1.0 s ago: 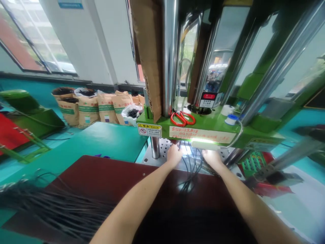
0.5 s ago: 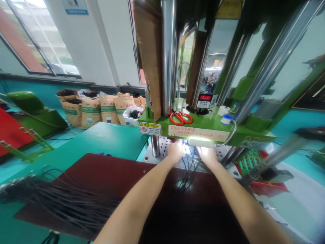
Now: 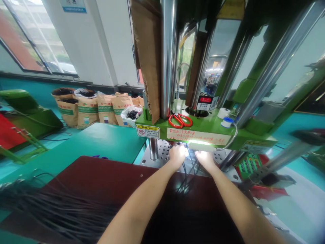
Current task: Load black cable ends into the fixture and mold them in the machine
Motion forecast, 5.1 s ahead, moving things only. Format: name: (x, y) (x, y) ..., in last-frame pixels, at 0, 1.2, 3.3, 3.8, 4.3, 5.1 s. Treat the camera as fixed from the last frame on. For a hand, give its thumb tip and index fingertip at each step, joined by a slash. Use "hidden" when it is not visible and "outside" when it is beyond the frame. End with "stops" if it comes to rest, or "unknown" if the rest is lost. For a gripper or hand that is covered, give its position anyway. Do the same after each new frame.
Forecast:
bunch of black cables: (190, 168) (187, 174) (188, 167) (192, 178) stops
left hand: (182, 150)/(182, 147) (188, 148)/(188, 147) unknown
right hand: (198, 151)/(197, 154) (192, 147)/(191, 147) (182, 140)/(183, 135) unknown

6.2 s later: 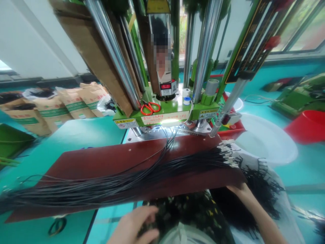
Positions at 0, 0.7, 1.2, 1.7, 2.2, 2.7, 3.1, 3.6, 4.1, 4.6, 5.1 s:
bunch of black cables: hidden hidden (198, 146) (198, 143) (204, 150) (214, 144) (210, 138) (217, 147) (221, 146) (224, 150) (237, 161)
left hand: (154, 225)/(155, 207) (191, 155)/(190, 154) (189, 151)/(188, 153) (187, 149)/(187, 148) (192, 156)/(186, 158) (211, 148)/(208, 150) (206, 143)/(203, 147) (210, 152)/(208, 155) (213, 153)/(211, 156) (207, 160)/(206, 164) (249, 171)/(244, 181)
right hand: (226, 180)/(227, 171) (241, 181)/(242, 169) (255, 178)/(256, 164) (227, 179)/(221, 167) (229, 144)/(219, 131) (221, 142)/(218, 137) (219, 154)/(216, 162) (232, 140)/(231, 141) (239, 137)/(235, 133) (246, 133)/(239, 136) unknown

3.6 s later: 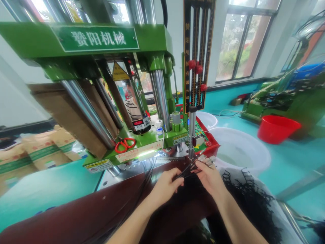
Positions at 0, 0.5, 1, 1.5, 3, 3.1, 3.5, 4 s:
bunch of black cables: (187, 171) (190, 170) (195, 173) (206, 181) (176, 191) (181, 193) (184, 192) hidden
metal fixture bar: (173, 159) (173, 159) (173, 159) (173, 159) (179, 172) (181, 171) (185, 172) (183, 173)
left hand: (182, 178)/(182, 182) (184, 178)/(185, 182) (183, 187)/(183, 192) (214, 189)/(217, 201) (182, 188)/(181, 190) (187, 191)/(187, 193) (192, 193)/(191, 197) unknown
right hand: (196, 162)/(197, 163) (202, 157)/(199, 153) (207, 152)/(203, 156) unknown

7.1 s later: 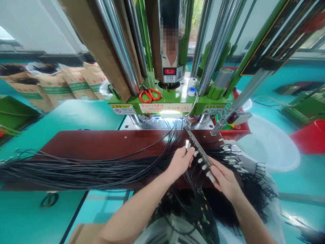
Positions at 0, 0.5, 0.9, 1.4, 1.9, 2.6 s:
bunch of black cables: (192, 169) (191, 168) (190, 169) (190, 167) (188, 168) (196, 163)
left hand: (194, 148)/(192, 155) (192, 147)/(187, 151) (194, 148)/(187, 153) (184, 143)/(181, 155) (186, 146)/(179, 157) (186, 162)/(186, 155)

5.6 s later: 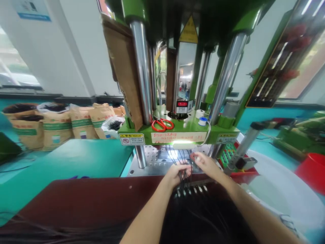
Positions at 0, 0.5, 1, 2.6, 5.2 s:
bunch of black cables: (183, 169) (181, 164) (193, 173) hidden (118, 170)
bunch of black cables: (193, 201) (193, 201) (193, 201) (197, 209) (182, 165)
metal fixture bar: (193, 184) (193, 184) hidden (187, 185) (176, 148)
left hand: (189, 167)/(188, 161) (188, 160)/(188, 155) (193, 163)/(199, 164) unknown

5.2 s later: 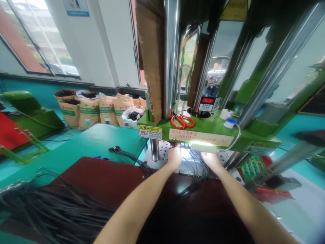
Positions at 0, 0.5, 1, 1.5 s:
right hand: (203, 151)/(200, 151) (200, 149)/(198, 147) (199, 149)/(196, 148) (194, 150)/(192, 151)

